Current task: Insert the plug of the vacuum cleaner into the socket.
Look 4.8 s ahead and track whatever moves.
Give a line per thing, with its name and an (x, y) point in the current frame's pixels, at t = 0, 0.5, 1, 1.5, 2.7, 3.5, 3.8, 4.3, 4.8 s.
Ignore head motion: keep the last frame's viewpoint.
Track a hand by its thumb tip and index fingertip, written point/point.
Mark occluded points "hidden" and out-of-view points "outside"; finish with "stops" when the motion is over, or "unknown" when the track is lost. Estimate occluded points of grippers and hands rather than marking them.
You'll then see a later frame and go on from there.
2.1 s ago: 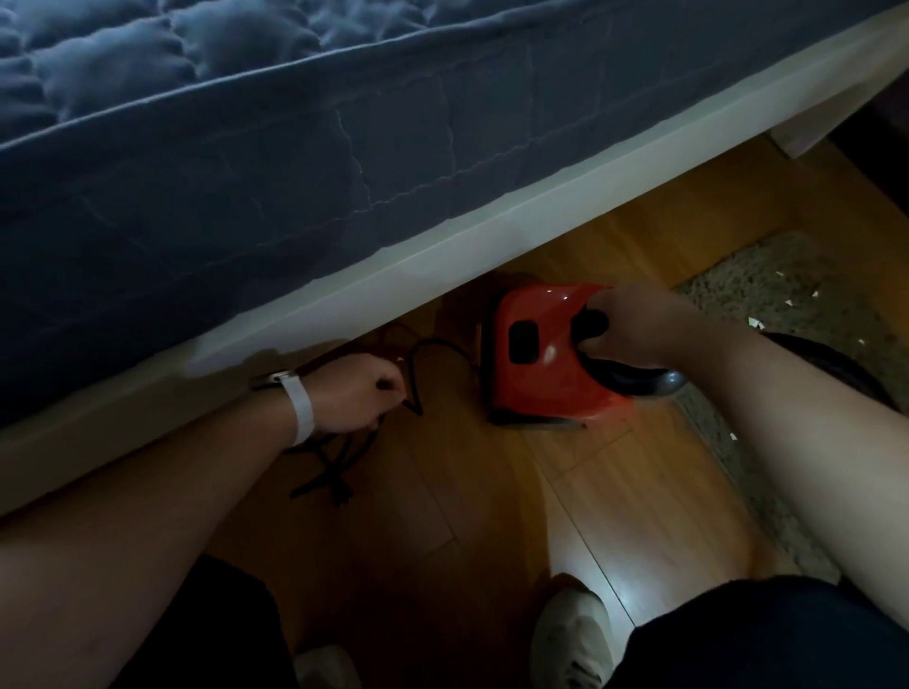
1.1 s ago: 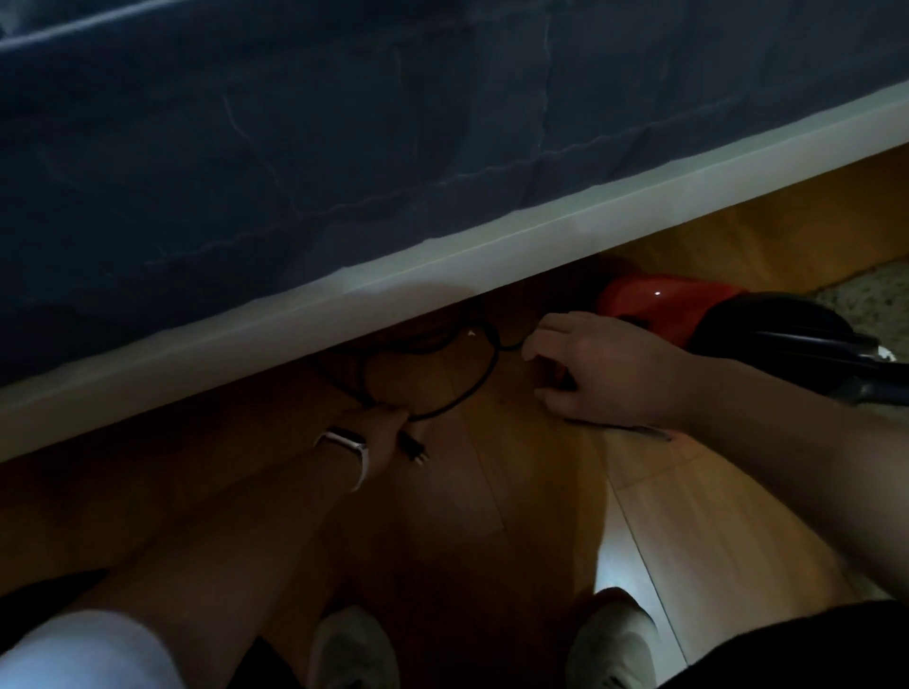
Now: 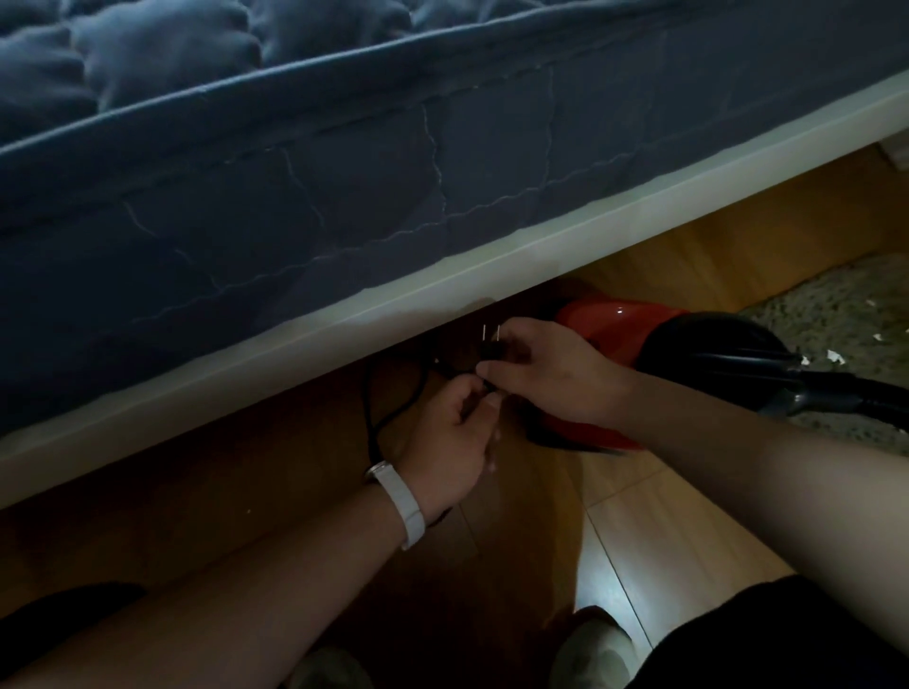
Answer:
black power cord with plug: (490, 352) (598, 240) outside hidden hidden hidden hidden hidden hidden
left hand: (493, 389)/(506, 403) (507, 388)/(529, 414) (629, 388)/(618, 382) unknown
right hand: (478, 364)/(485, 362) (579, 255)/(568, 252) outside unknown

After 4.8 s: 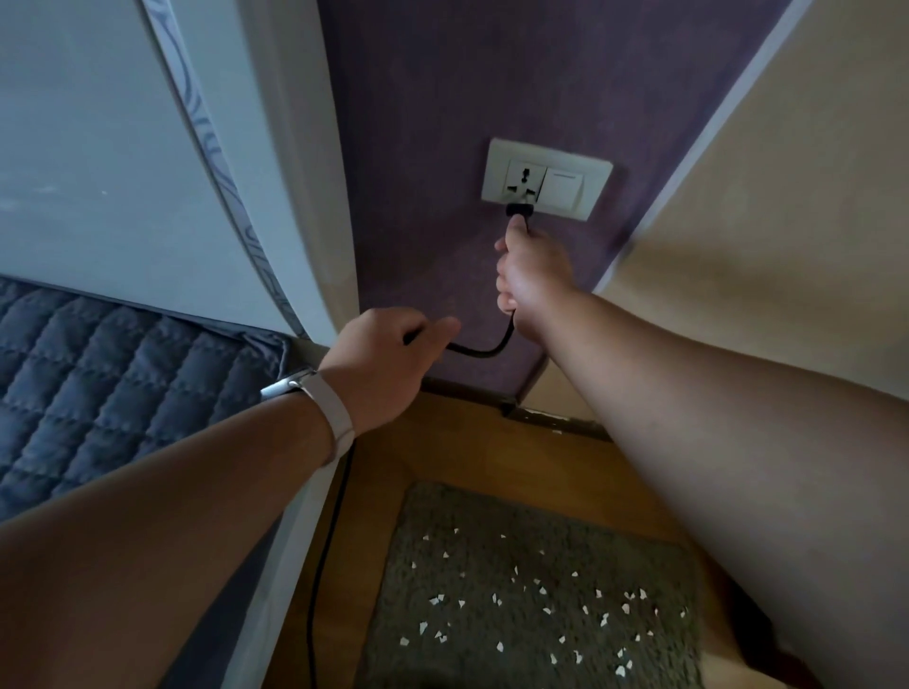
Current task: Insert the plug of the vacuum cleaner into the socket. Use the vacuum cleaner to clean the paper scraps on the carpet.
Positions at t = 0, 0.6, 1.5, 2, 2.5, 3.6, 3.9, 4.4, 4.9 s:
black power cord with plug: (520, 212) (519, 194) (519, 202) (519, 202) (519, 202) outside outside outside outside
left hand: (451, 310)/(432, 355) (431, 324)/(403, 359) (436, 420)/(431, 374) outside/(312, 646) outside outside outside outside outside
right hand: (517, 218)/(498, 250) (514, 212)/(499, 221) (472, 374)/(488, 330) (442, 679)/(446, 601) outside outside outside outside outside

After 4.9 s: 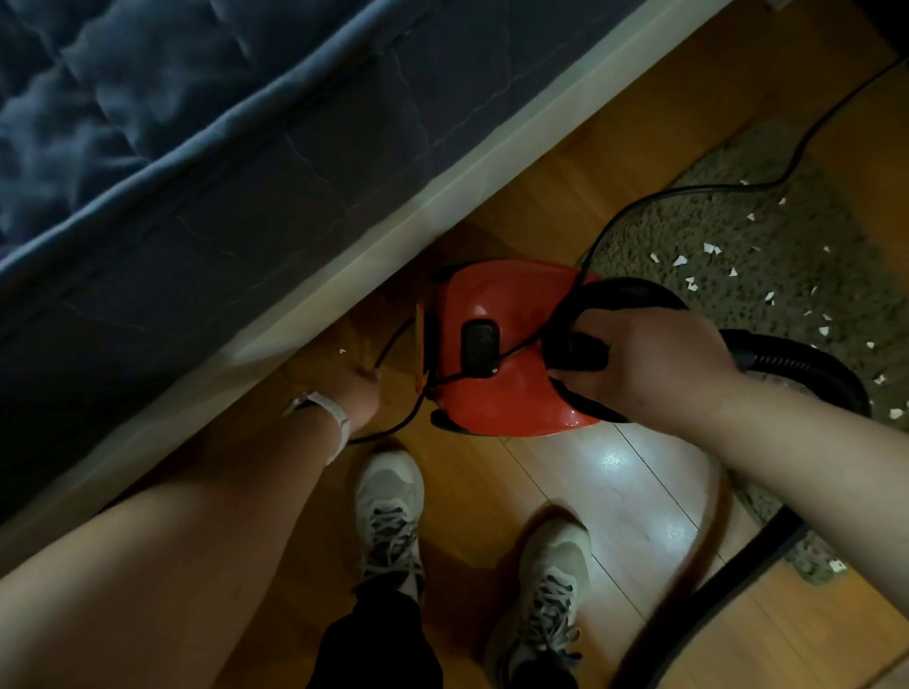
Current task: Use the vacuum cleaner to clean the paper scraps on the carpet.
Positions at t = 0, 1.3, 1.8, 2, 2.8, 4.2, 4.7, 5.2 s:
red canister vacuum cleaner: (528, 348) (504, 335) (511, 333) (527, 334) (492, 344) (580, 368) hidden hidden
black power cord with plug: (639, 203) (687, 171) (687, 171) (687, 171) (687, 171) (687, 171) hidden hidden
black vacuum hose with nozzle: (841, 391) (841, 391) (841, 391) (841, 391) (841, 391) (841, 391) (841, 391) (628, 685)
left hand: (374, 370)/(373, 391) (445, 346)/(445, 324) (512, 329)/(510, 312) (528, 339)/(525, 304) (437, 342)/(449, 264) (715, 453)/(748, 408) (759, 673)/(784, 662) (635, 667)/(643, 647)
right hand: (550, 366)/(570, 347) (516, 338)/(519, 325) (512, 330)/(510, 312) (555, 360)/(552, 301) (507, 344)/(530, 323) (738, 514)/(771, 466) outside/(782, 687) outside

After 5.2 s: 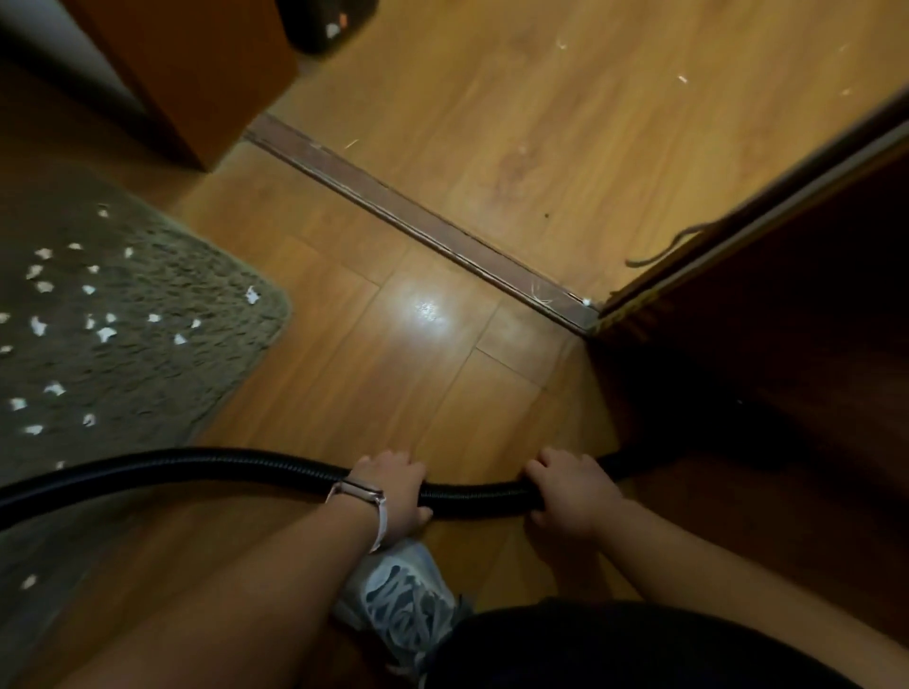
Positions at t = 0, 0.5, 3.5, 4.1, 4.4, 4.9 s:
black vacuum hose with nozzle: (462, 500) (408, 474) hidden (89, 404) (7, 407) (168, 394)
left hand: (434, 507)/(421, 482) (404, 511)/(381, 476) unknown
right hand: (526, 507)/(520, 477) (439, 489)/(437, 461) unknown

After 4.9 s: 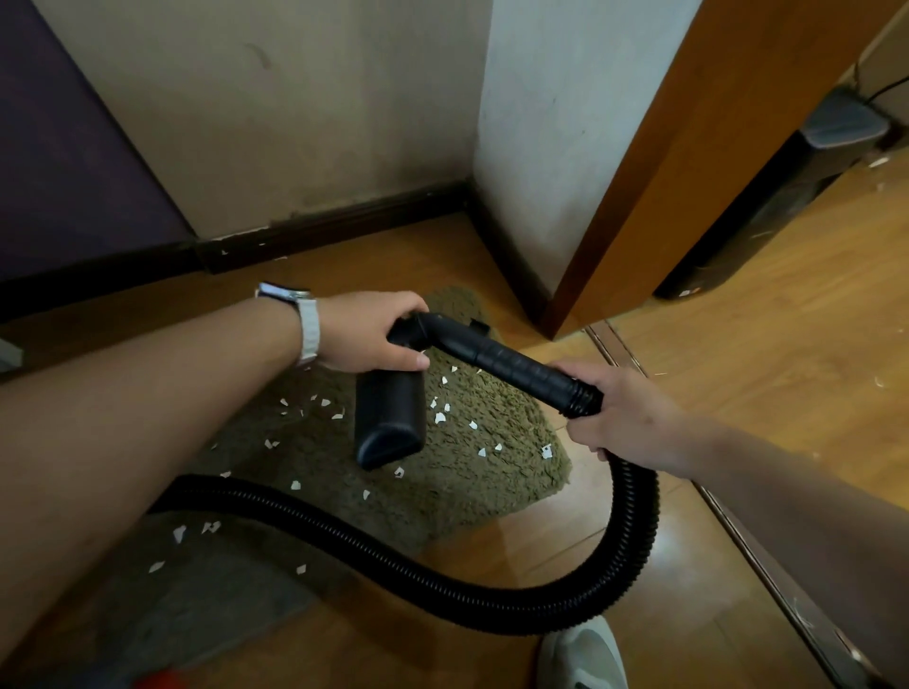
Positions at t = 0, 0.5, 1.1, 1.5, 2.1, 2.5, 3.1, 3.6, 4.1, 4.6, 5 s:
black vacuum hose with nozzle: (604, 580) (588, 576) (579, 558) (570, 546) (485, 472) (437, 443) (359, 564) (330, 620) (330, 609) (325, 611) (349, 621)
left hand: (432, 357)/(435, 327) (427, 354)/(427, 332) (418, 378)/(407, 334) (405, 579)/(398, 521) (334, 487)/(284, 482) (271, 505)/(216, 510) (217, 663)/(171, 657) outside/(125, 663) outside outside outside
right hand: (567, 430)/(536, 369) (530, 420)/(528, 395) (506, 393)/(515, 385) (520, 376)/(533, 373) (441, 363)/(444, 354) (375, 357)/(376, 350) (296, 460)/(289, 444) (260, 476)/(259, 460) (246, 481)/(244, 464) (241, 496)/(232, 471) (252, 502)/(260, 489)

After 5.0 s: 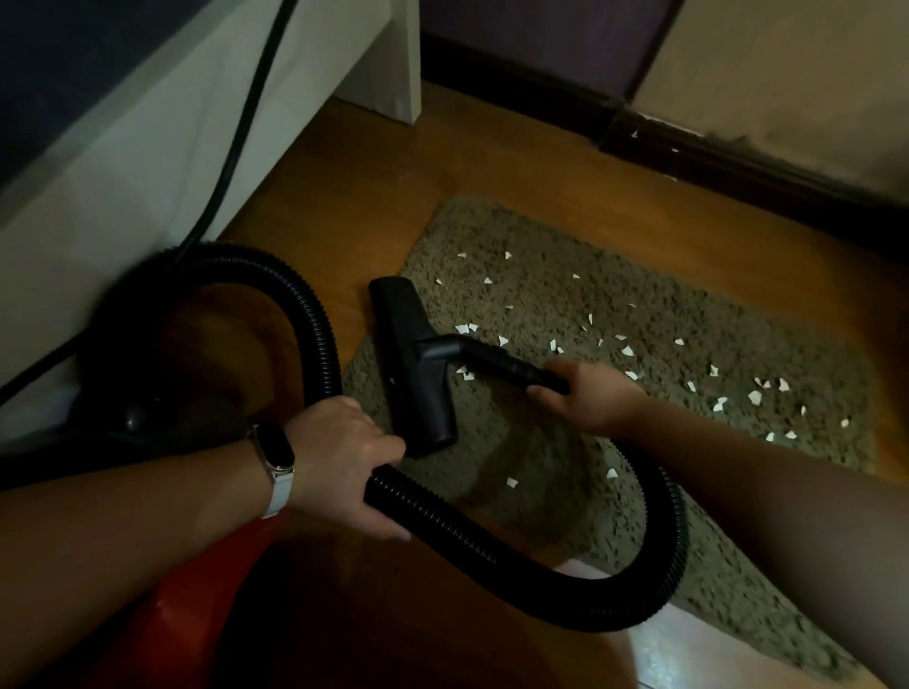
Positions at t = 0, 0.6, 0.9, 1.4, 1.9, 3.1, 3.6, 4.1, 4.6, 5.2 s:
black vacuum hose with nozzle: (582, 604) (591, 610) (584, 602) (577, 593) (565, 597) (631, 575) (630, 539) (607, 543) (674, 501) (660, 511)
left hand: (409, 533)/(376, 475) (413, 523)/(432, 409) (414, 516)/(414, 430) (414, 513)/(385, 451) (416, 517)/(384, 457) (418, 527)/(382, 475) (465, 515)/(415, 464) (440, 522)/(396, 471) (492, 470)/(445, 429) (502, 471)/(450, 430)
right hand: (531, 389)/(537, 382) (533, 394)/(543, 394) (533, 402)/(539, 385) (538, 399)/(540, 376) (503, 401)/(500, 370) (543, 374)/(538, 356) (548, 358)/(533, 328) (522, 327)/(526, 324) (593, 344)/(582, 331) (564, 354)/(551, 336)

